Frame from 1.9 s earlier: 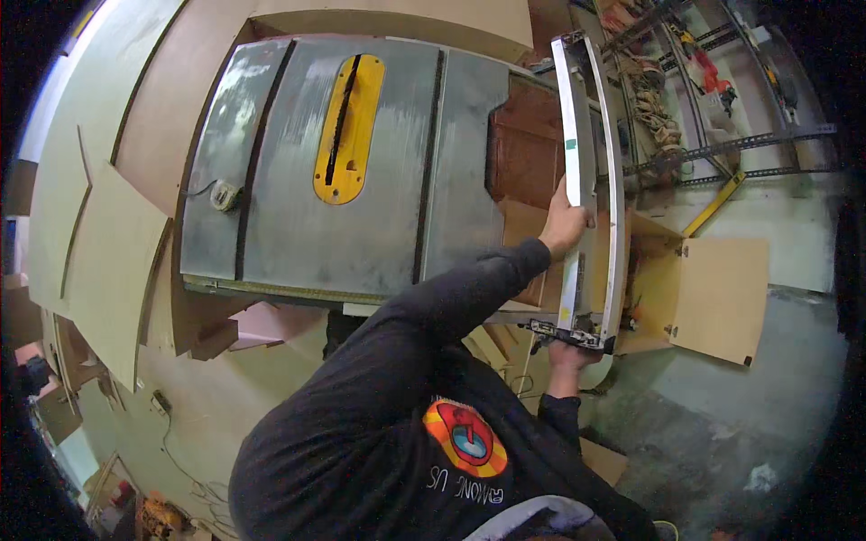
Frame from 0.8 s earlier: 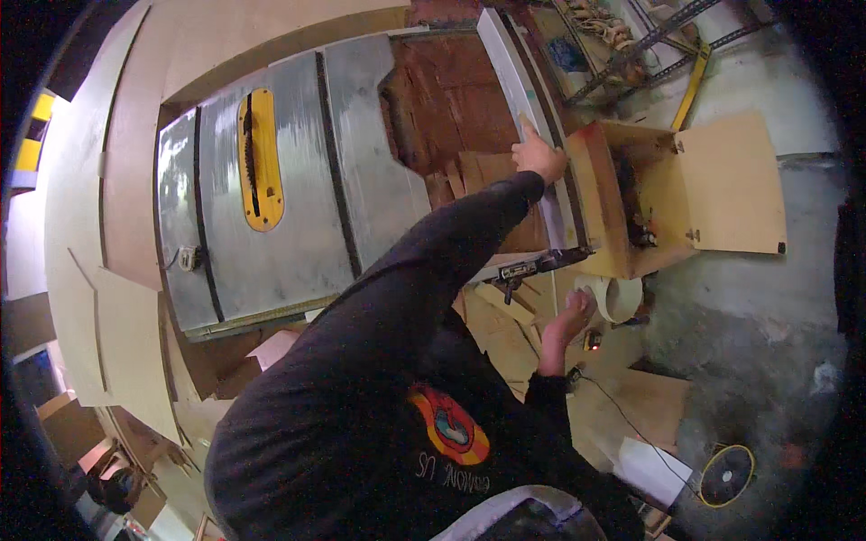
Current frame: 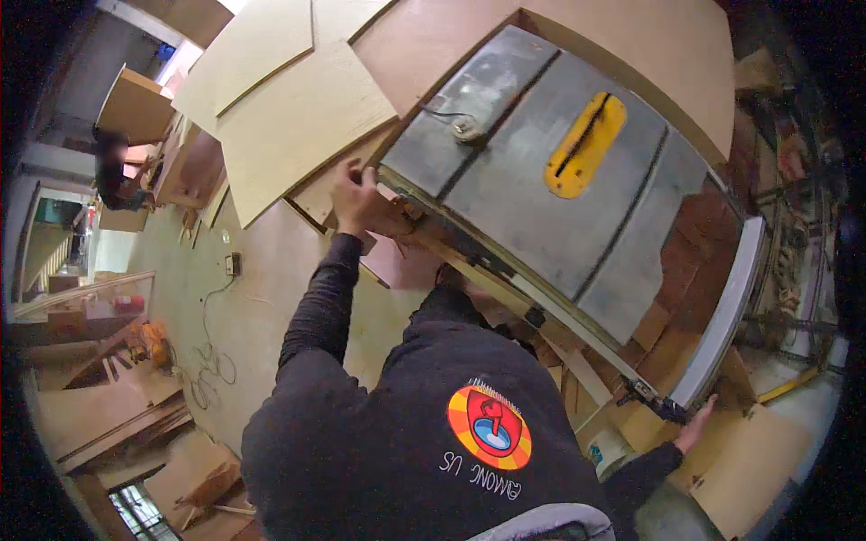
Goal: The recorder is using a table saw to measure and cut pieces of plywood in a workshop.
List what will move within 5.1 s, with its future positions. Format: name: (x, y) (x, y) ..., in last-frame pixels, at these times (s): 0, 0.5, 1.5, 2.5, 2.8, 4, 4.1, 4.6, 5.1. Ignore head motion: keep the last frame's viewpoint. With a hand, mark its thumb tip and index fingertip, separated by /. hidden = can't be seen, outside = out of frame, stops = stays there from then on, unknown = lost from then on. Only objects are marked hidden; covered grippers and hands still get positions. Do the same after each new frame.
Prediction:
silver table saw rip fence: (731, 314) (722, 331) stops
tape measure with yellow blade: (467, 130) (467, 130) (517, 236) (449, 120) (480, 137) (451, 103) stops
left hand: (371, 168)/(358, 159) (253, 171)/(260, 185) (501, 250)/(529, 219) (464, 125)/(455, 121) (490, 145)/(480, 140) (463, 103)/(454, 97) (458, 104)/(449, 99) (465, 103)/(453, 97) (457, 101)/(450, 96)
right hand: (713, 402)/(709, 393) (670, 408)/(675, 426) (521, 261)/(528, 253) (642, 328)/(640, 332) (623, 249)/(611, 247) (524, 332)/(527, 323) (531, 326)/(534, 319) (604, 371)/(608, 355) (525, 343)/(529, 328)

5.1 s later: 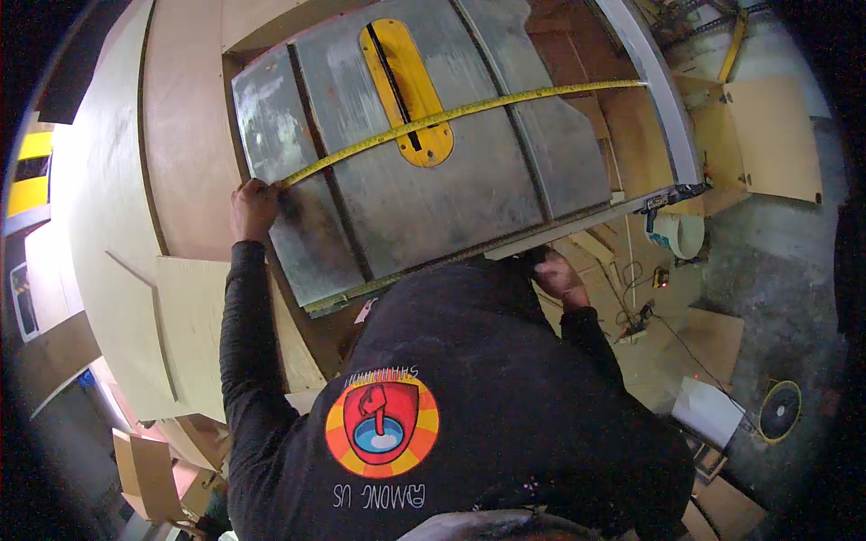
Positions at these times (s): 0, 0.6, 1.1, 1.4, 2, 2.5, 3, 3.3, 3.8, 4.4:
silver table saw rip fence: (659, 87) (660, 87) (651, 85) (652, 85) (643, 84) (641, 85) stops
left hand: (273, 187)/(264, 189) (285, 177)/(269, 183) stops
right hand: (536, 265)/(525, 250) (520, 260)/(517, 244) (522, 258)/(532, 245) (520, 258)/(532, 241) (522, 258)/(525, 246) (523, 256)/(528, 242) (522, 256)/(524, 247) (517, 255)/(530, 237) stops

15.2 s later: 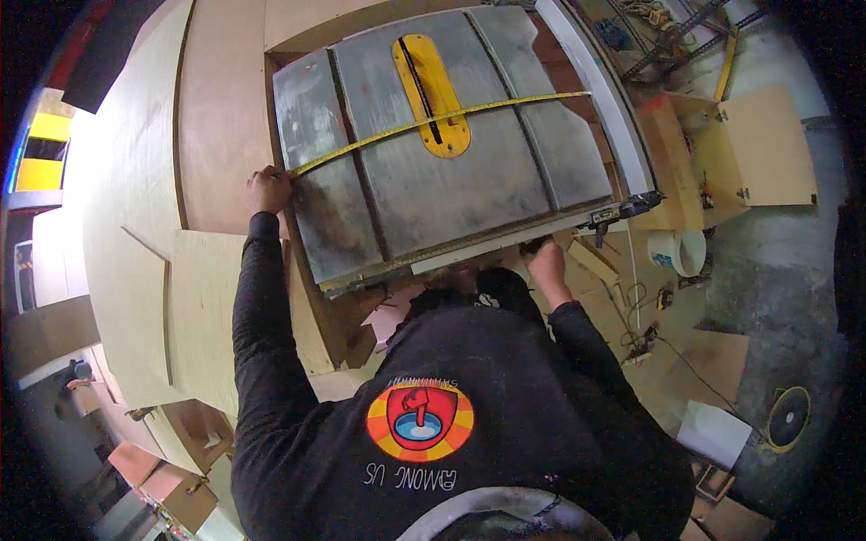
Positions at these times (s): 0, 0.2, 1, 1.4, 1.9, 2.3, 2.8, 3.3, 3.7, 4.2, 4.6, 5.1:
tape measure with yellow blade: (281, 179) (285, 174) (273, 187) (268, 193) (282, 173) (275, 181) stops
left hand: (284, 172)/(278, 173) (291, 171)/(285, 174) (274, 182)/(271, 184) (269, 188)/(265, 189) (290, 168)/(283, 170) (278, 177)/(274, 177) stops
right hand: (523, 252)/(535, 245) (523, 254)/(538, 251) (512, 259)/(519, 243) (555, 233)/(547, 228) (571, 242)/(580, 228) (565, 231)/(564, 225) (561, 232)/(554, 225) (587, 225)/(575, 216) (579, 224)/(567, 214) (580, 218)/(563, 210) (561, 227)/(557, 219) (558, 233)/(562, 223)

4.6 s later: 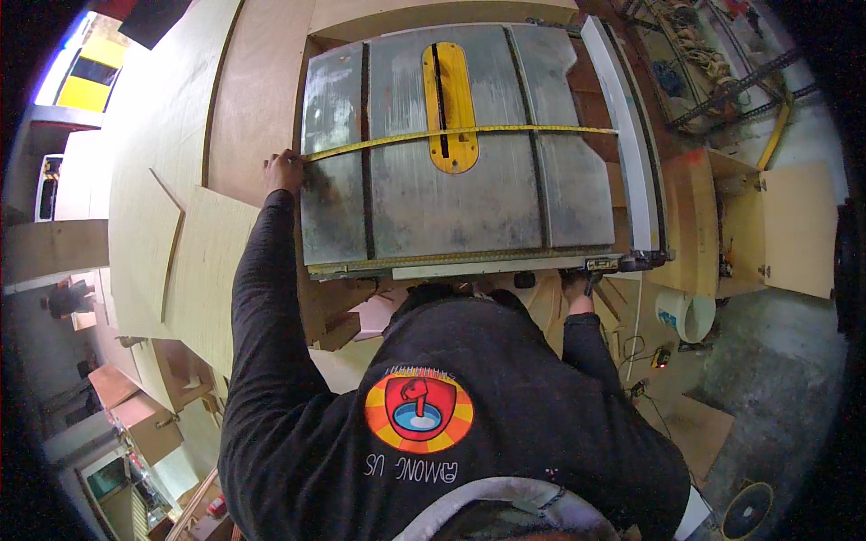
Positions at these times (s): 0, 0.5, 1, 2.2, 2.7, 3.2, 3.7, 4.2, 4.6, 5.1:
tape measure with yellow blade: (294, 161) (297, 158) (282, 170) (189, 242) (278, 278) (343, 312) (370, 322) (372, 334) (371, 336) (365, 326)
left hand: (299, 157)/(294, 157) (299, 154)/(297, 153) (289, 167)/(283, 170) (190, 226)/(201, 238) (259, 261)/(270, 263) (176, 274)/(186, 277) (200, 234)/(195, 231) (201, 226)/(197, 221) (202, 226)/(197, 221) (193, 233)/(188, 231)
right hand: (565, 263)/(564, 253) (562, 268)/(569, 258) (549, 246)/(553, 243) (449, 291)/(453, 289) (286, 292)/(263, 260) (389, 308)/(379, 284) (381, 329)/(380, 306) (381, 343)/(378, 317) (382, 345)/(377, 321) (375, 337)/(371, 314)

